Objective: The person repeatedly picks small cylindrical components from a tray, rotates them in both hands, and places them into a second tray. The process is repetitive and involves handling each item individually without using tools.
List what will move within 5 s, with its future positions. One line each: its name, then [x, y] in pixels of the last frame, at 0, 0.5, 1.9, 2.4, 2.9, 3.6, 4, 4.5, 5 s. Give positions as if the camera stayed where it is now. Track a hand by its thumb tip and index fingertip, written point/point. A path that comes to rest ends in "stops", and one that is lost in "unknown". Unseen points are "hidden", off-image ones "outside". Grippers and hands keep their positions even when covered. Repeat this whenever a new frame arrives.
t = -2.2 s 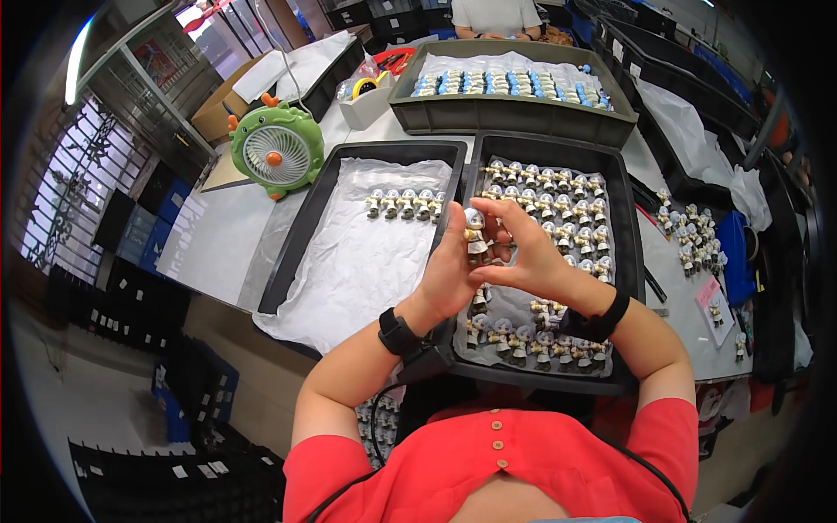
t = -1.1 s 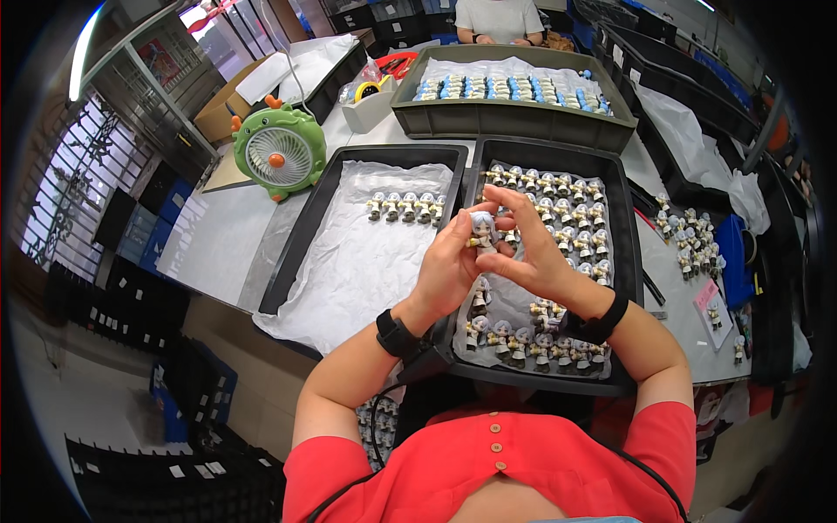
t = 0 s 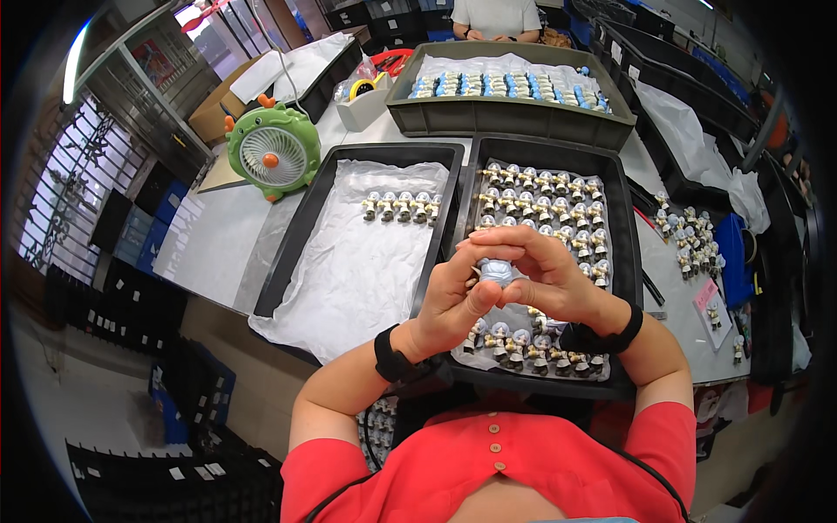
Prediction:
small white-haired figurine: [496, 273] [490, 254] [495, 246] [496, 250] [492, 224] [350, 203] [358, 202] stops
left hand: [494, 287]/[510, 249] [474, 237]/[507, 226] [523, 275]/[492, 209] [527, 280]/[502, 220] [510, 244]/[487, 194] [351, 200]/[342, 198] [361, 203]/[349, 200] [364, 202]/[352, 198] [359, 193]/[349, 187]
right hand: [502, 292]/[479, 235] [501, 247]/[472, 223] [516, 208]/[480, 242] [513, 218]/[483, 239] [514, 214]/[493, 216] [506, 204]/[493, 192] [502, 212]/[493, 204] [501, 215]/[494, 209] [501, 237]/[497, 227]

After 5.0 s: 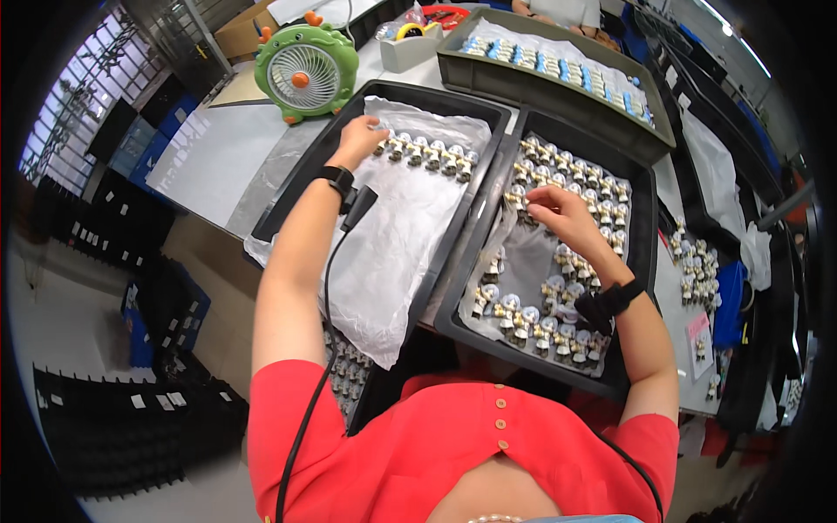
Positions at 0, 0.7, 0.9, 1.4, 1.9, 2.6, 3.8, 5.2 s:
small white-haired figurine: [496, 263] [512, 229] [517, 219] [530, 190] [530, 197] [532, 194] [531, 196] [529, 202]
left hand: [389, 131]/[379, 123] [567, 236]/[573, 227] [556, 222]/[561, 213] [533, 211]/[520, 163] [529, 209]/[528, 166] [523, 191]/[523, 164] [522, 189]/[528, 165] [541, 218]/[536, 178]
right hand: [531, 210]/[528, 199] [508, 274]/[499, 241] [504, 270]/[496, 242] [530, 221]/[536, 179] [525, 232]/[534, 168] [525, 235]/[536, 164] [523, 233]/[540, 159] [528, 226]/[540, 176]

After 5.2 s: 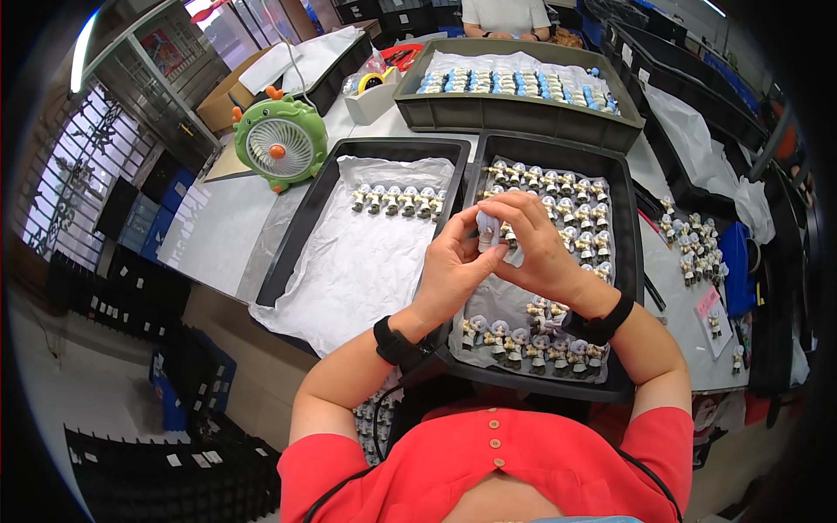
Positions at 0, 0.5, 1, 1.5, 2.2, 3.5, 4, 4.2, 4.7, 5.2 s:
small white-haired figurine: [488, 231] [489, 227] [489, 226] [491, 223] [498, 227] [354, 196] [347, 196] stops
left hand: [500, 245]/[491, 207] [480, 228]/[499, 205] [472, 215]/[497, 203] [478, 223]/[496, 206] [486, 229]/[502, 212] [349, 196]/[346, 192] [352, 204]/[344, 192] [355, 219]/[347, 201] [292, 297]/[278, 279] [324, 306]/[313, 278]
right hand: [494, 254]/[488, 206] [488, 266]/[491, 198] [488, 266]/[489, 197] [490, 262]/[491, 197] [493, 260]/[490, 195] [503, 238]/[499, 195] [501, 233]/[496, 203] [502, 233]/[498, 207] [497, 239]/[492, 222] [529, 262]/[524, 251]

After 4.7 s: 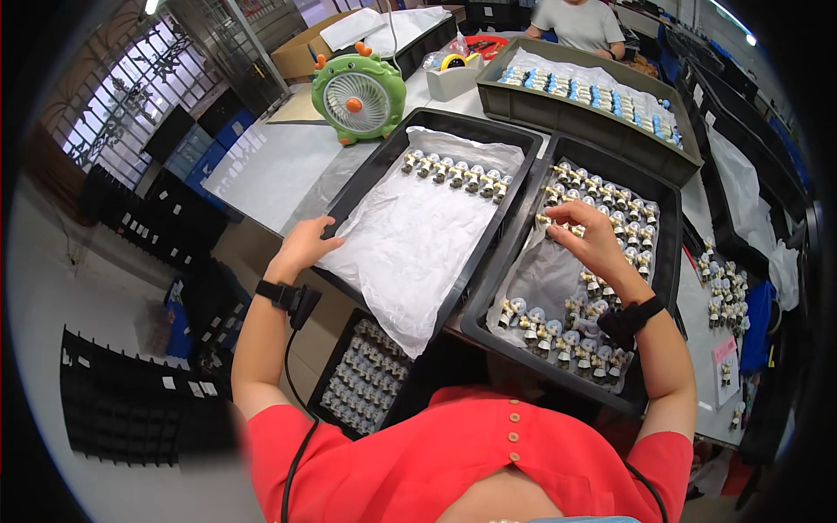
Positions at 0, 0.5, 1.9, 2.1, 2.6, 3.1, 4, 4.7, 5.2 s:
small white-haired figurine: [588, 280] [588, 280] [558, 217] [561, 211] [556, 203] [556, 207] [549, 211] stops
left hand: [340, 243]/[330, 224] [374, 256]/[368, 228] [566, 238]/[564, 197] [563, 234]/[556, 187] [559, 223]/[553, 178] [557, 220]/[552, 178] [558, 215]/[566, 204] [531, 186]/[565, 195] [533, 185]/[563, 194]
right hand: [552, 230]/[551, 214] [574, 262]/[571, 250] [564, 233]/[563, 199] [564, 231]/[566, 194] [550, 240]/[562, 181] [549, 241]/[563, 181] [546, 244]/[556, 189] [544, 248]/[575, 169] [544, 248]/[572, 170]

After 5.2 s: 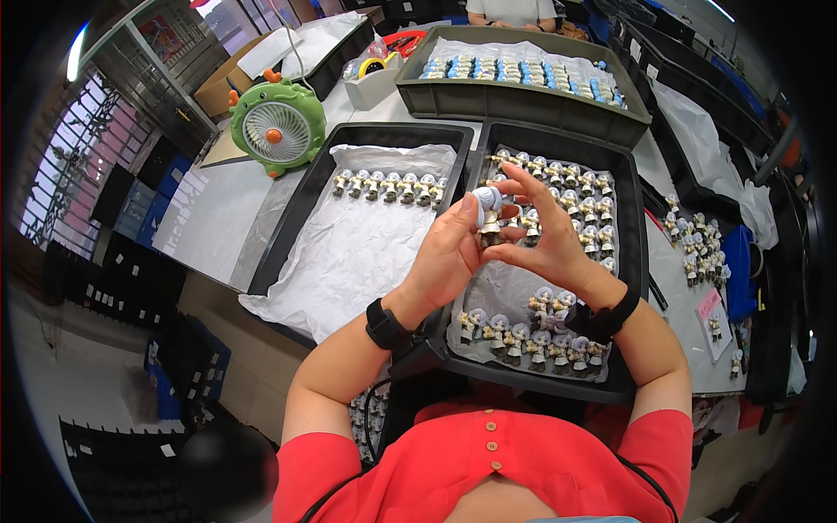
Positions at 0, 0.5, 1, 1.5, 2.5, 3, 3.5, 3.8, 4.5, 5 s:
small white-haired figurine: [488, 214] [465, 206] [457, 217] [461, 216] [467, 226] [464, 225] [465, 224] [461, 218] stops
small white-haired figurine: [540, 303] [540, 303] [519, 293] [503, 220] [510, 212] [505, 217] stops
left hand: [465, 191]/[502, 191] [451, 190]/[468, 188] [484, 213]/[473, 204] [497, 224]/[484, 201] [503, 233]/[492, 206] [500, 231]/[489, 205] [500, 230]/[491, 204] [496, 223]/[489, 201] [482, 215]/[480, 187] [495, 220]/[489, 193]
right hand: [492, 255]/[507, 164] [538, 306]/[535, 276] [525, 286]/[527, 260] [506, 235]/[510, 211] [516, 216]/[501, 192] [512, 216]/[495, 199] stops

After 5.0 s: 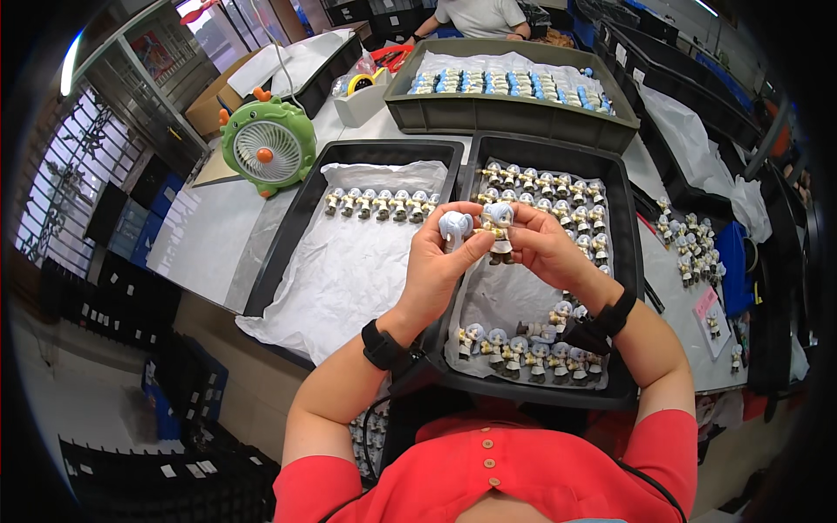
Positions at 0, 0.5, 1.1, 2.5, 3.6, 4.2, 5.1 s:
small white-haired figurine: [454, 230] [443, 224] [455, 232] [441, 229] [467, 241] [473, 245] [461, 235]
small white-haired figurine: [497, 231] [490, 225] [490, 222] [463, 218] hidden hidden hidden
small white-haired figurine: [536, 329] [536, 329] [536, 329] [536, 329] [481, 216] [502, 234] [498, 229]
left hand: [488, 236]/[481, 208] [471, 225]/[464, 203] [489, 240]/[479, 206] [444, 206]/[451, 183] [487, 228]/[487, 219] [494, 243]/[494, 228] [496, 244]/[483, 212]
right hand: [508, 228]/[491, 214] [507, 224]/[493, 210] [493, 249]/[504, 233] [485, 268]/[484, 255] [500, 254]/[501, 217] [495, 272]/[499, 200] [494, 271]/[499, 195]

